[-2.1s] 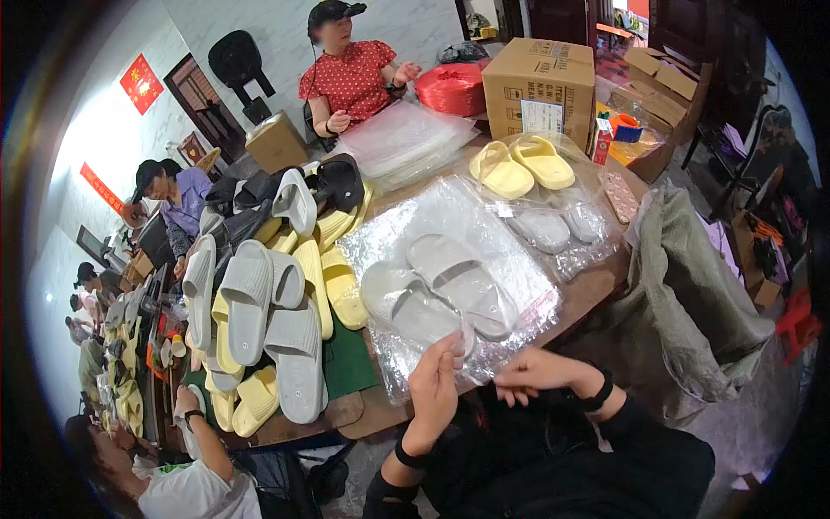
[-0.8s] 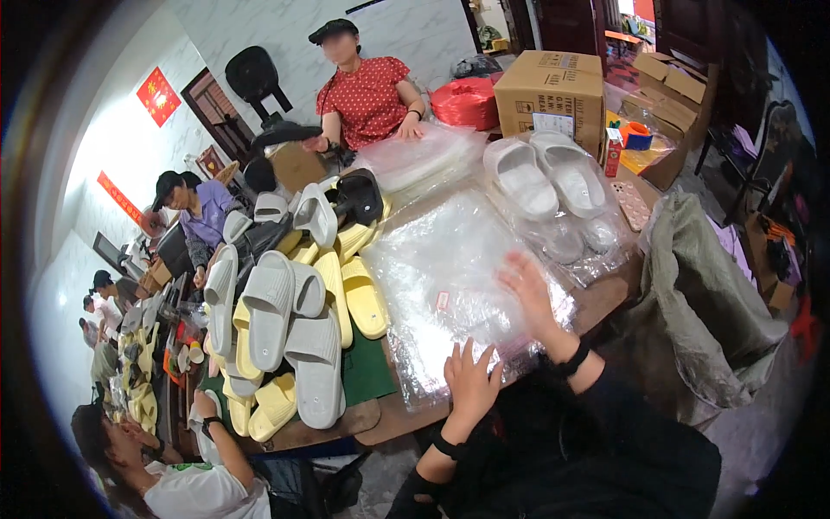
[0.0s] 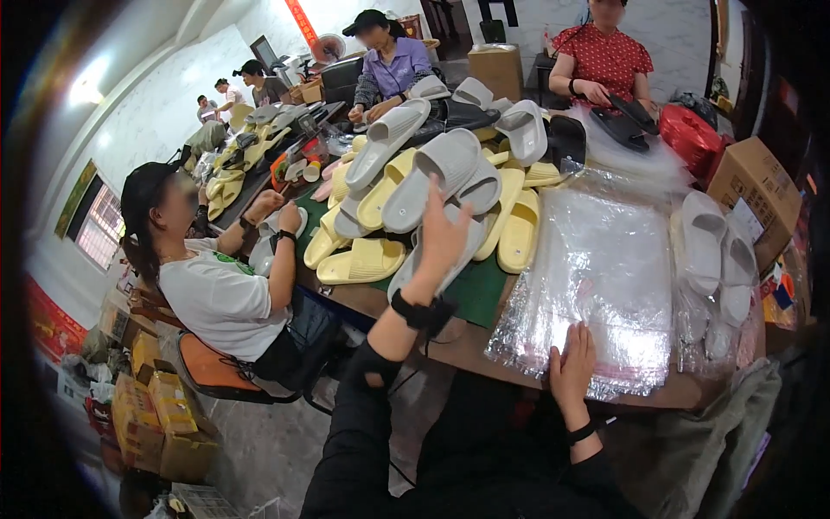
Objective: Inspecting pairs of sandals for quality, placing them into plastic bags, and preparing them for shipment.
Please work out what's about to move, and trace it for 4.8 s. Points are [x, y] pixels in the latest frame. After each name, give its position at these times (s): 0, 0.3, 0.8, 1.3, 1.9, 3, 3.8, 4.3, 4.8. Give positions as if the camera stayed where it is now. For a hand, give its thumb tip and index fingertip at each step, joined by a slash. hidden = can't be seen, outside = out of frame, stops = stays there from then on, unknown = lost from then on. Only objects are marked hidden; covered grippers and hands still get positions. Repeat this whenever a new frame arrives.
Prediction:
pair of gray sandals: [418, 166] [435, 157] [417, 153] [431, 137] [634, 262] [618, 286] [611, 400] [575, 428] [580, 415]
left hand: [466, 206]/[432, 177] [455, 163]/[419, 152] [412, 135]/[401, 144] [425, 123]/[423, 119] [635, 235]/[625, 215] [559, 376]/[580, 355] [564, 377]/[575, 345] [559, 332]/[582, 313] [554, 339]/[570, 329]

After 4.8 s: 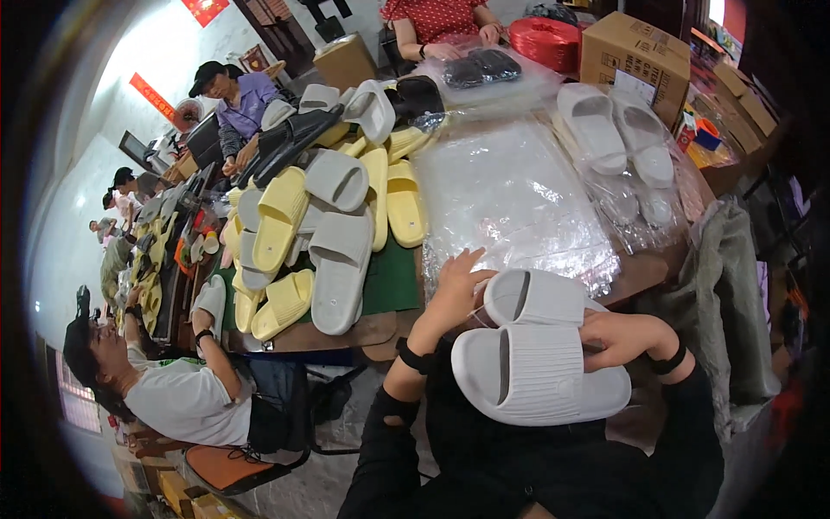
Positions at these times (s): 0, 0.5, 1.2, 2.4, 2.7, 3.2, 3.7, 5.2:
pair of gray sandals: [541, 348] [527, 357] [519, 353] [541, 267] [536, 241] [517, 233] [507, 240] [506, 226]
clear plastic bag: [512, 208] [511, 211] [496, 212] [489, 224] [490, 220] [486, 218] [480, 218] [486, 221]
left hand: [485, 288]/[495, 271] [486, 284]/[491, 260] [486, 273]/[481, 244] [519, 288]/[479, 257] [500, 281]/[500, 264] [481, 288]/[497, 278] [478, 290]/[493, 276] [516, 302]/[510, 288]
right hand: [576, 371]/[552, 355] [560, 378]/[535, 364] [566, 370]/[535, 354] [540, 290]/[555, 276] [528, 254]/[549, 235] [514, 257]/[517, 226] [543, 319]/[541, 263] [517, 297]/[524, 300]

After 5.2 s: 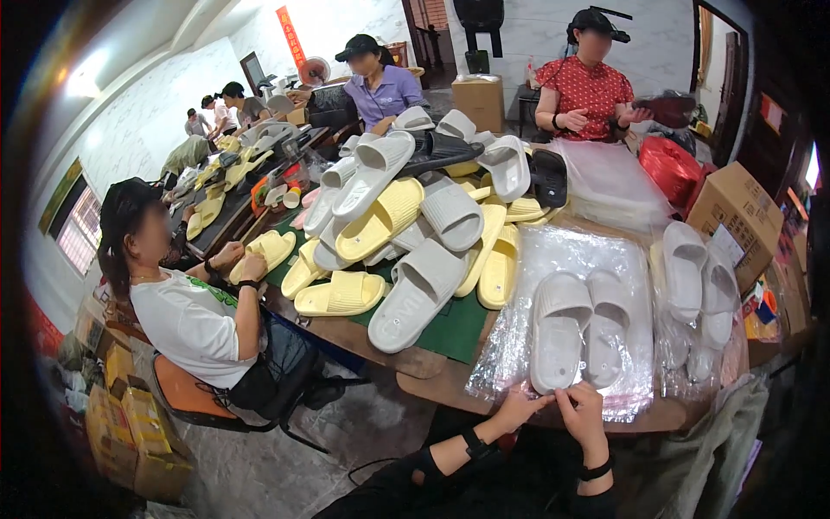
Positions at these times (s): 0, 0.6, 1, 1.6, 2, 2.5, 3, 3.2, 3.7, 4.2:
pair of gray sandals: [580, 330] [580, 330] [586, 309] [588, 301] [600, 334] [596, 331] [686, 246] [737, 223] [725, 261] [722, 258]
clear plastic bag: [578, 320] [582, 319] [580, 317] [583, 314] [595, 335] [593, 331] [697, 252] [740, 230] [729, 267] [724, 263]
left hand: [551, 396]/[550, 381] [550, 397]/[556, 382] [552, 398]/[560, 380] [553, 391]/[562, 381] [593, 406]/[605, 402] [556, 420]/[566, 402] [553, 417]/[571, 391] [554, 413]/[574, 388] [556, 412]/[577, 387] [538, 411]/[565, 379]
right hand: [559, 393]/[562, 398] [563, 388]/[566, 390] [587, 379]/[587, 389] [576, 394]/[575, 396] [623, 388]/[591, 379] [592, 382]/[609, 344] [678, 317]/[702, 266] [730, 269]/[732, 249] [724, 279]/[714, 276] [565, 391]/[574, 374]

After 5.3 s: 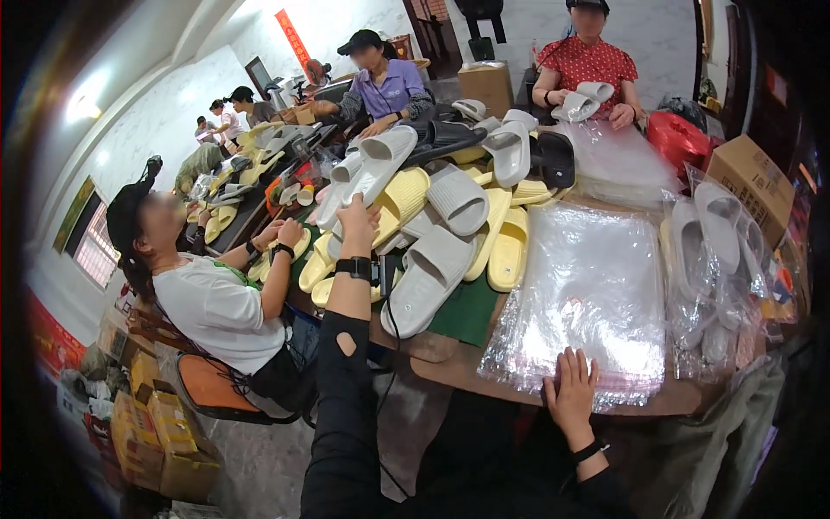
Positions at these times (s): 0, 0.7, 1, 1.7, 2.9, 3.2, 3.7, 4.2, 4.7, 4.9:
pair of gray sandals: [366, 173] [393, 97] [562, 176] [629, 324] [616, 312] [607, 307] [614, 314] stops
left hand: [360, 193]/[352, 201] [382, 177]/[376, 161] [503, 261]/[494, 231] [597, 385]/[602, 384] [604, 376]/[603, 354] [604, 366]/[608, 354] [612, 378]/[627, 393] [551, 359]/[549, 341] [553, 368]/[558, 348] [554, 369]/[559, 350]

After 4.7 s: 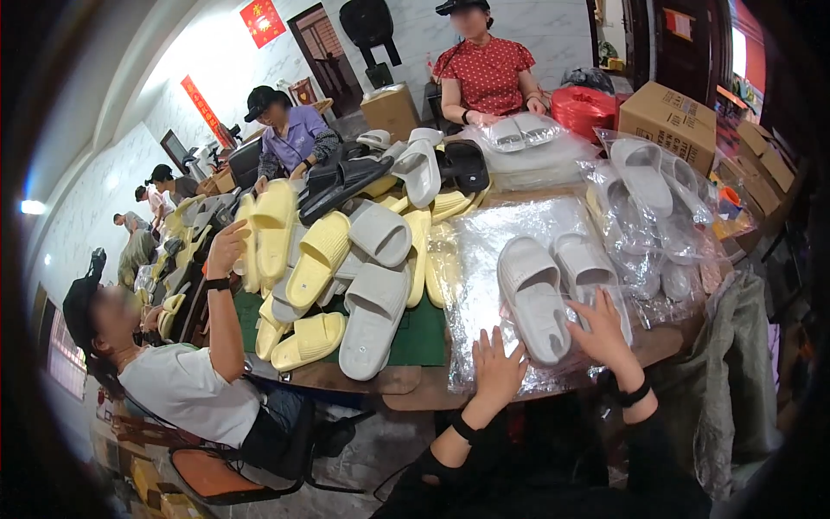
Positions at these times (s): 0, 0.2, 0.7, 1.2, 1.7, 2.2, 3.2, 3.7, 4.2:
pair of gray sandals: [562, 296] [564, 294] [549, 300] [530, 382] [530, 410] [533, 416] [561, 374] [574, 374] [576, 362]
clear plastic bag: [529, 288] [529, 288] [529, 288] [529, 288] [529, 288] [529, 288] [544, 271] [546, 278] [546, 282]
right hand: [570, 324]/[573, 303] [553, 310]/[552, 290] [557, 331]/[566, 289] [573, 430]/[552, 378] [575, 446]/[546, 401] [581, 454]/[545, 407] [578, 422]/[574, 376] [574, 400]/[577, 367] [572, 393]/[578, 364]

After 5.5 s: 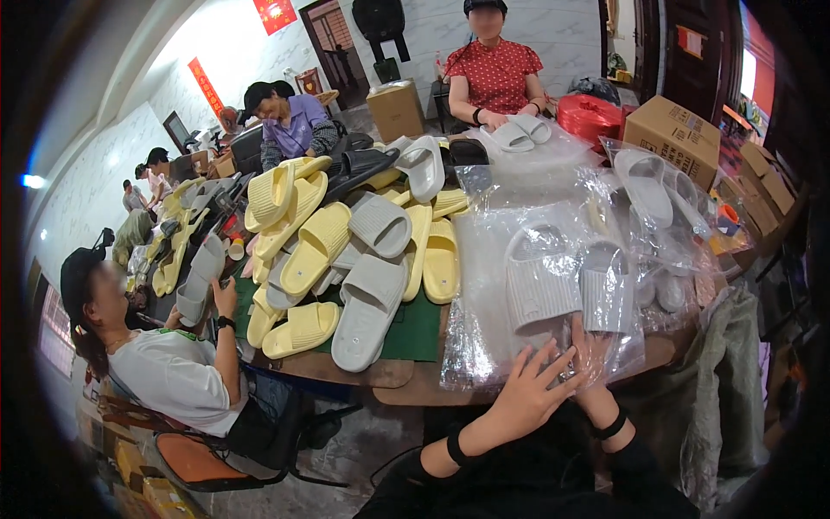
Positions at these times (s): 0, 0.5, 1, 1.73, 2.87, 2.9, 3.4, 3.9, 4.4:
pair of gray sandals: [571, 288] [563, 292] [541, 289] [532, 286] [532, 286] [532, 286] [532, 286] [532, 283] [549, 278]
clear plastic bag: [547, 275] [557, 285] [541, 290] [532, 292] [531, 295] [531, 296] [531, 293] [531, 291] [540, 286]
left hand: [562, 394]/[584, 371] [568, 412]/[594, 390] [548, 388]/[557, 358] [522, 373]/[499, 341] [517, 379]/[514, 354] [516, 379]/[514, 353] [499, 366]/[501, 343] [506, 341]/[513, 331] [547, 338]/[552, 322]
right hand: [552, 349]/[575, 311] [547, 328]/[571, 296] [558, 343]/[561, 311] [575, 356]/[581, 333] [529, 390]/[526, 365] [529, 390]/[526, 366] [534, 402]/[544, 385] [512, 382]/[522, 315] [557, 329]/[560, 290]

